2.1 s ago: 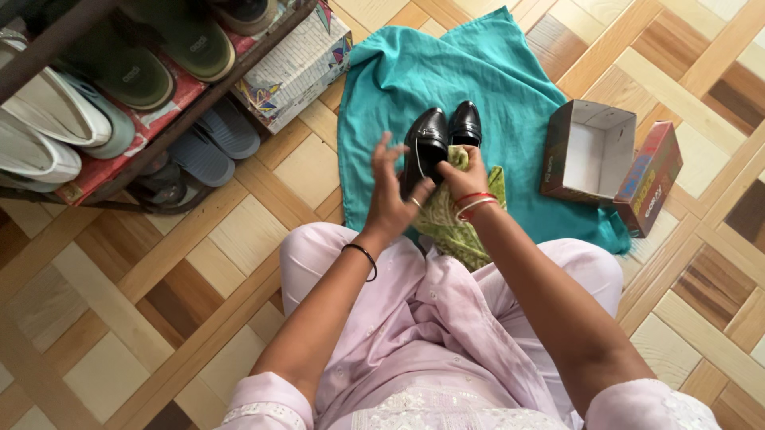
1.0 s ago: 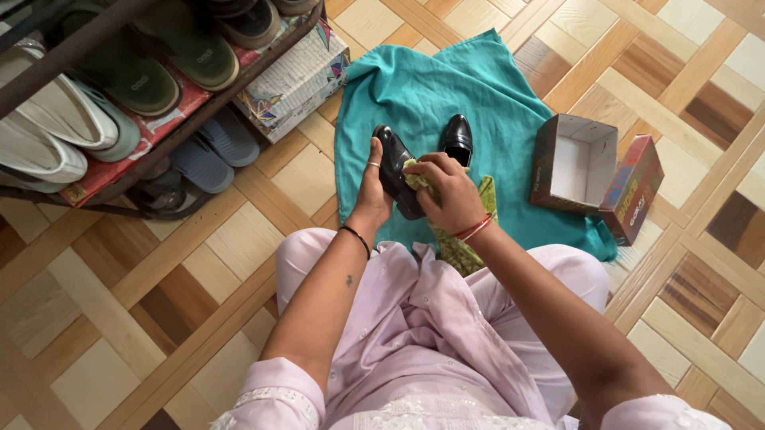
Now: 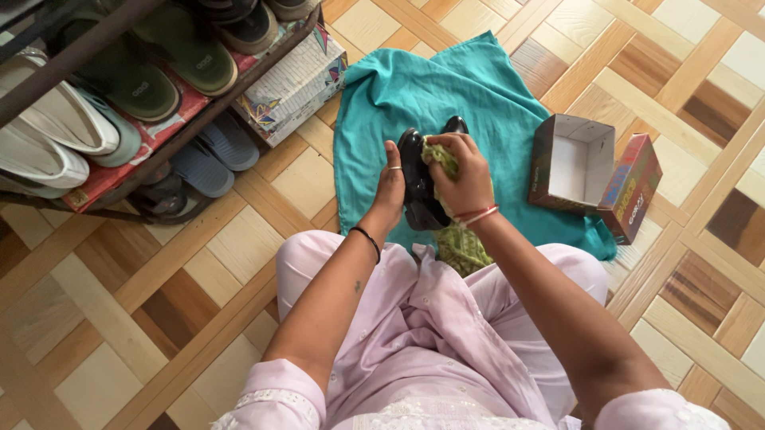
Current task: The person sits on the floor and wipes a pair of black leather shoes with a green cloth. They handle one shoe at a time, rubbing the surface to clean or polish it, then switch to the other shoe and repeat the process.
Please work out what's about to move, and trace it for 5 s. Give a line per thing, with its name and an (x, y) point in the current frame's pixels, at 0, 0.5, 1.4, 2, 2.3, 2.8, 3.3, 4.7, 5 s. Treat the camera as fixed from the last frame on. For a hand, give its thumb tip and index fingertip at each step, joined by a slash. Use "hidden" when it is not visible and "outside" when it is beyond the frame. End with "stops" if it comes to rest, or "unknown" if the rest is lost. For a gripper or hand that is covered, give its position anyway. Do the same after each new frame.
black leather loafer: (417, 179) (421, 185) (405, 151) (397, 161) (406, 155) (399, 147) (417, 149) (409, 153) (398, 153)
green patterned cloth: (459, 234) (460, 215) (451, 228) (447, 226) (452, 235) (451, 238) (439, 229) (447, 228) (448, 217)
left hand: (385, 145)/(417, 141) (388, 148)/(420, 152) (358, 144)/(407, 148) (372, 153)/(408, 159) (382, 148)/(415, 156) (375, 139)/(403, 160) (393, 139)/(415, 170) (378, 149)/(410, 153) (370, 151)/(398, 149)
right hand: (432, 162)/(429, 140) (441, 145)/(434, 128) (437, 176)/(450, 162) (429, 185)/(426, 163) (423, 182)/(412, 167) (417, 193)/(408, 179) (434, 184)/(423, 188) (441, 181)/(433, 160) (444, 162)/(435, 140)

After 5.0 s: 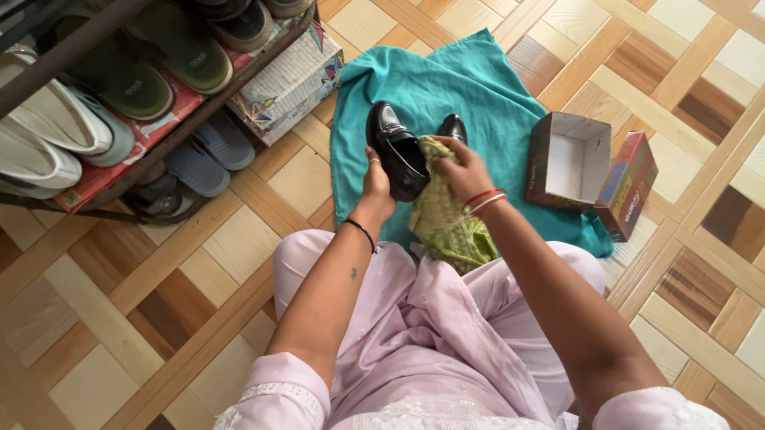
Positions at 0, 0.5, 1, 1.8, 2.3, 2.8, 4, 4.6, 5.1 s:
black leather loafer: (396, 150) (383, 155) (399, 152) (399, 156) (407, 158) (419, 148) (405, 149) (420, 145) (443, 144)
left hand: (367, 149)/(395, 147) (362, 150)/(383, 152) (393, 145)/(400, 153) (394, 151)/(400, 160) (391, 148)/(405, 162) (395, 145)/(392, 150) (380, 157)/(404, 164) (395, 155)/(399, 156) (413, 149)/(429, 155)
right hand: (442, 159)/(432, 137) (437, 173)/(435, 149) (438, 178)/(424, 158) (432, 176)/(414, 160) (440, 160)/(438, 149) (415, 187)/(425, 172) (439, 184)/(420, 173) (421, 170)/(441, 160) (440, 171)/(455, 167)

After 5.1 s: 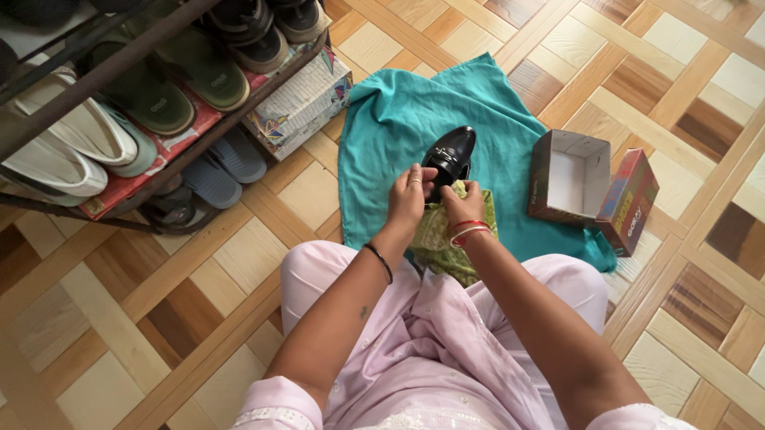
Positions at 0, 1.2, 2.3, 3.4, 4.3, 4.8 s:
black leather loafer: (446, 161) (424, 163) (404, 175) (403, 141) (390, 143) (373, 148)
black leather loafer: (465, 168) (465, 168) (465, 168) (465, 168) (465, 168) (466, 132)
green patterned cloth: (442, 236) (453, 229) (455, 233) (466, 233) (456, 239) (454, 240)
left hand: (417, 166)/(432, 171) (422, 178)/(414, 169) (419, 201)/(424, 181) (401, 154)/(402, 151) (402, 150)/(400, 150) (402, 155)/(369, 147)
right hand: (444, 187)/(458, 184) (447, 167)/(444, 144) (434, 177)/(417, 166) (417, 211)/(426, 189) (441, 207)/(454, 185) (445, 203)/(453, 189)

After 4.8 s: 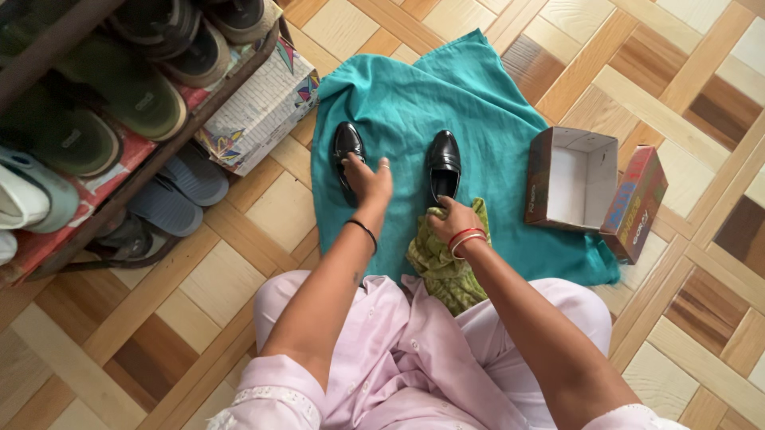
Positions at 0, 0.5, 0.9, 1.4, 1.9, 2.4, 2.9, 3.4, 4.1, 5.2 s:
black leather loafer: (349, 155) (341, 181) stops
black leather loafer: (443, 167) (420, 181) (404, 215) (404, 248) (399, 257) (417, 204) (406, 191) (398, 212) (396, 227) (406, 223)
green patterned cloth: (441, 257) (437, 260) (443, 259) (448, 259) (458, 259) (445, 245) (426, 251) (447, 239) (446, 269) (441, 266)
left hand: (383, 159)/(346, 152) (412, 190)/(420, 190) (398, 194)/(390, 187) (396, 199)/(398, 193) (391, 199)/(395, 191) (393, 187)/(407, 188) (397, 186)/(403, 170) (378, 199)/(392, 190) (370, 200)/(391, 203) (379, 199)/(399, 204)
right hand: (430, 217)/(440, 198) (423, 222)/(421, 211) (452, 207)/(460, 183) (462, 194)/(449, 173) (461, 188)/(446, 185) (447, 186)/(451, 153) (427, 210)/(421, 190) (466, 176)/(469, 155) (453, 213)/(435, 198) (421, 197)/(441, 188)

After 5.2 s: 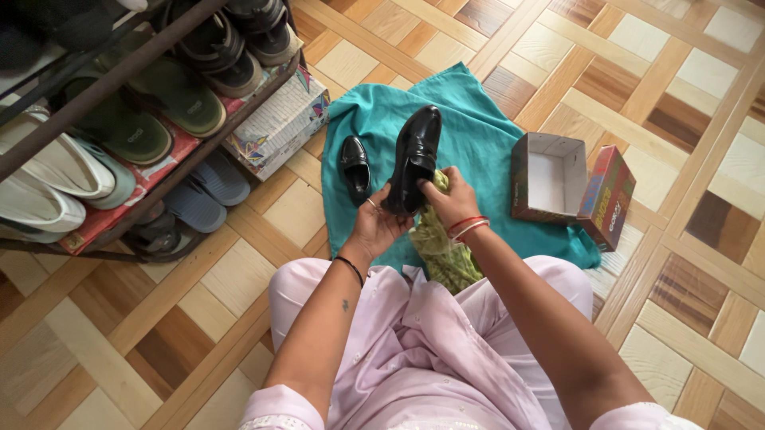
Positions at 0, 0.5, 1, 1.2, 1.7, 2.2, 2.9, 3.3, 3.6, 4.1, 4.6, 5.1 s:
black leather loafer: (415, 160) (397, 177) (387, 179) (393, 181) (392, 187) (392, 186) (402, 196) (410, 206) (411, 208) (388, 190) (381, 183) (408, 197)
left hand: (385, 184)/(403, 190) (371, 153)/(394, 158) (355, 148)/(386, 152) (366, 152)/(387, 155) (367, 159)/(384, 164) (371, 158)/(385, 167) (378, 164)/(397, 170) (392, 171)/(405, 179) (393, 172)/(411, 181) (350, 162)/(384, 164) (339, 161)/(373, 155) (379, 173)/(381, 182)
right hand: (422, 182)/(438, 176) (418, 186)/(429, 170) (420, 173)/(431, 164) (413, 180)/(417, 161) (415, 188)/(409, 177) (413, 189)/(402, 183) (416, 180)/(406, 160) (412, 174)/(397, 155) (414, 172)/(401, 154) (413, 193)/(409, 176) (410, 211)/(420, 188) (443, 210)/(443, 195)

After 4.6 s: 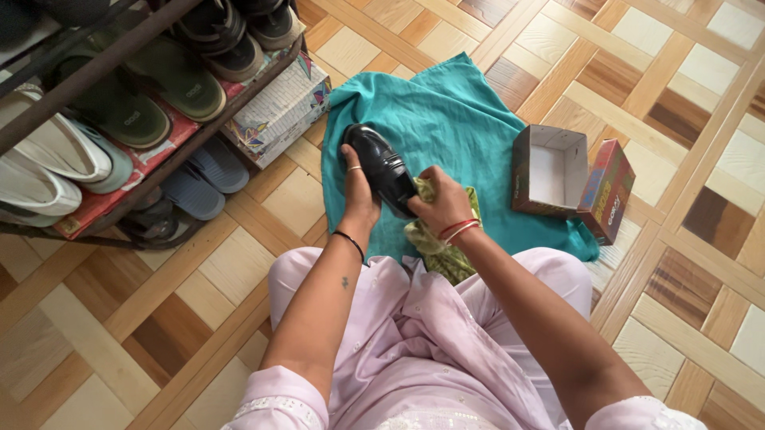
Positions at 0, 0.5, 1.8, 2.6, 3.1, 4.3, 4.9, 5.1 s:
black leather loafer: (384, 170) (410, 185) (392, 220) (389, 219) (381, 219) (386, 220) (388, 219) (394, 219)
green patterned cloth: (438, 241) (449, 240) (465, 222) (461, 223) (455, 221) (461, 223) (458, 225) (461, 230)
left hand: (341, 147)/(375, 142) (382, 160)/(383, 169) (369, 215)/(364, 214) (370, 213)/(363, 212) (369, 211)/(362, 212) (377, 213)/(364, 208) stops
right hand: (413, 198)/(423, 176) (446, 198)/(446, 182) (419, 220)/(411, 207) (417, 218)/(409, 202) (397, 219)/(387, 202) (405, 219)/(395, 200) (410, 218)/(400, 202) (421, 217)/(414, 200)

